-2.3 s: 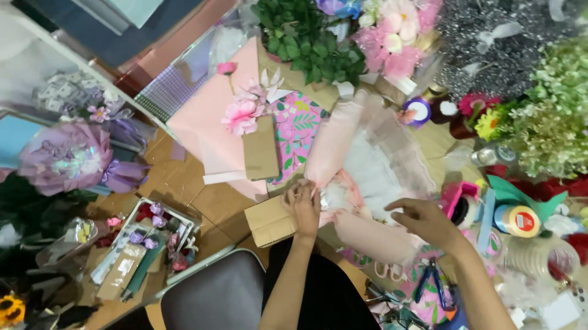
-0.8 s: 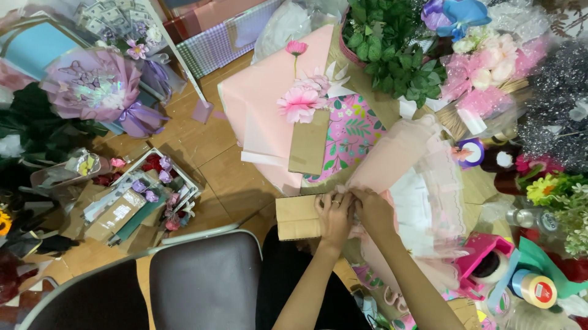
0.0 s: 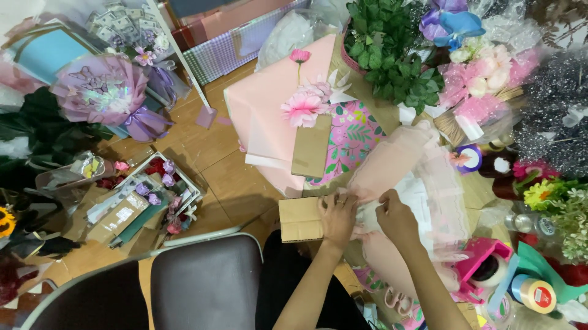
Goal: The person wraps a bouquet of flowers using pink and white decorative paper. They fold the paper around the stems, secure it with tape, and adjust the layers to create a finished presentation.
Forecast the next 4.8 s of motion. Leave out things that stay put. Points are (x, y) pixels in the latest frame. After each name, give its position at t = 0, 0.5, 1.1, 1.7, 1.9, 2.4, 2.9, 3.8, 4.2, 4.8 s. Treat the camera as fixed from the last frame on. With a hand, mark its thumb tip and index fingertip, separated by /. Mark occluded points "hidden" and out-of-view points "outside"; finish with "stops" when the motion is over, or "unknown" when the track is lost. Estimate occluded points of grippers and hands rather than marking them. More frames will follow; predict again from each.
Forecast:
right hand: (379, 211)/(381, 204) (367, 213)/(366, 206) (362, 213)/(360, 213) (360, 213)/(355, 214) (358, 223)/(354, 216) (350, 191)/(347, 186) (349, 188)/(349, 190) (353, 184)/(349, 184) (351, 181)/(349, 184) (393, 135)/(392, 139)

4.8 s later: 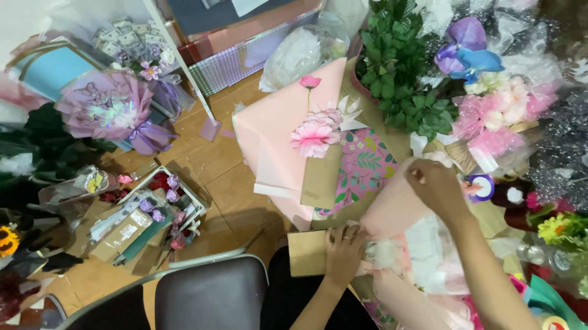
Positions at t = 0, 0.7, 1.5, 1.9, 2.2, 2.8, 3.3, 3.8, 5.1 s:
pink and white paper-wrapped bouquet: (404, 248) (409, 243) (405, 250) (400, 251) (394, 239) (417, 246) (416, 244) (409, 239) (414, 242)
left hand: (363, 239)/(365, 232) (364, 238)/(366, 231) (365, 251)/(372, 237) (351, 263)/(357, 245) (359, 280)/(357, 259) (387, 293)/(381, 269) (365, 285)/(370, 273) (351, 257)/(349, 255) (359, 253)/(359, 253)
right hand: (409, 175)/(407, 178) (468, 185)/(466, 194) (339, 268)/(352, 267) (339, 278)/(353, 274) (366, 296)/(386, 287) (388, 298)/(389, 282) (377, 284)/(376, 267) (377, 281)/(374, 268) (362, 293)/(382, 273)

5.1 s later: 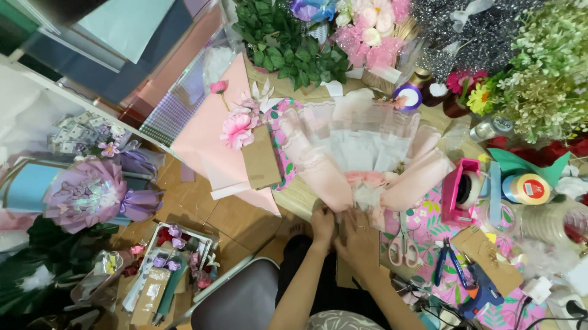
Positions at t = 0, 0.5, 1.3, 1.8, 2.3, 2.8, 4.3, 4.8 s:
left hand: (330, 205)/(332, 206) (330, 204)/(335, 202) (327, 216)/(331, 215) (332, 221)/(335, 226) (327, 224)/(330, 225) (326, 217)/(329, 218) (331, 215)/(321, 214) (334, 220)/(338, 217)
right hand: (338, 235)/(344, 209) (336, 241)/(349, 211) (341, 225)/(348, 220) (341, 227)/(347, 224) (341, 225)/(349, 223) (341, 226)/(348, 223) (342, 231)/(345, 224) (352, 227)/(353, 221)

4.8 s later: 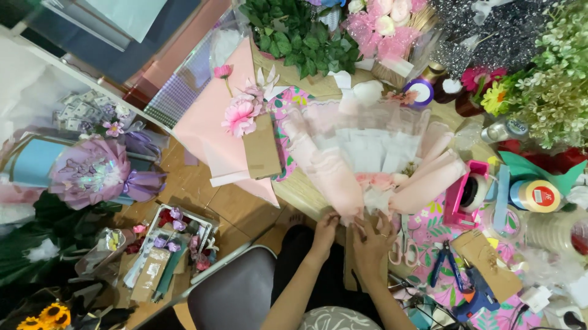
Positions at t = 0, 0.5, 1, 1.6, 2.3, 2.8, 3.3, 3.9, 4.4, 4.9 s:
left hand: (337, 216)/(341, 213) (330, 214)/(330, 215) (336, 215)/(338, 212) (351, 218)/(354, 216) (333, 180)/(321, 162) (326, 169)/(316, 172) (317, 160)/(307, 167) (355, 213)/(355, 212) (346, 211)/(356, 208) (348, 203)/(353, 202)
right hand: (355, 225)/(357, 219) (350, 225)/(351, 217) (339, 239)/(355, 215) (353, 244)/(366, 227) (339, 237)/(351, 216) (344, 236)/(350, 216) (343, 235)/(350, 215) (342, 240)/(351, 219) (345, 238)/(351, 215) (335, 234)/(339, 226)

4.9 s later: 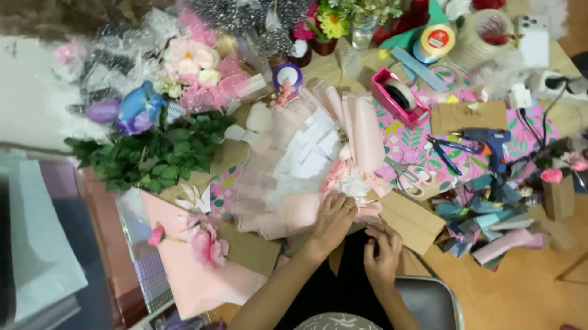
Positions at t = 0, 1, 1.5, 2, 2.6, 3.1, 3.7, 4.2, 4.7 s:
right hand: (371, 237)/(365, 229) (358, 211)/(360, 211) (355, 219)/(354, 226) (359, 211)/(357, 224) (358, 210)/(359, 221) (357, 210)/(356, 221) (345, 223)/(352, 228) (349, 215)/(355, 222) (345, 236)/(348, 235)

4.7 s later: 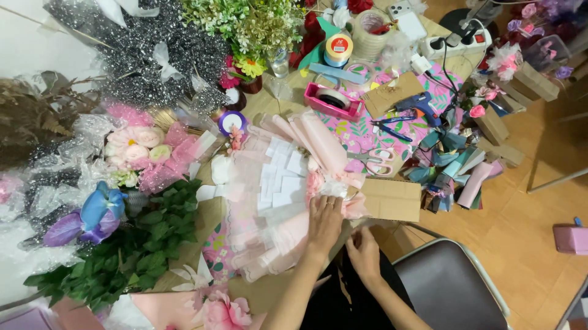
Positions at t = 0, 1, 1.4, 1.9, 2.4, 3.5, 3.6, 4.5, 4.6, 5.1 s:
strip of clear tape: hidden hidden hidden hidden hidden (408, 172) (410, 169) (385, 201) (376, 209) (357, 219)
left hand: (336, 215)/(341, 201) (346, 207)/(342, 200) (346, 204)/(345, 201) (352, 213)/(347, 199) (366, 145)/(356, 135) (357, 131)/(351, 128) (362, 130)/(362, 135) (374, 241)/(370, 250) (372, 251)/(365, 262) (363, 240)/(348, 257)
right hand: (350, 237)/(351, 235) (383, 119)/(378, 114) (350, 118)/(353, 103) (357, 117)/(357, 110) (352, 117)/(351, 104) (434, 188)/(432, 182) (432, 190)/(429, 187) (397, 174)/(393, 170) (382, 182)/(378, 179) (355, 200)/(353, 199)

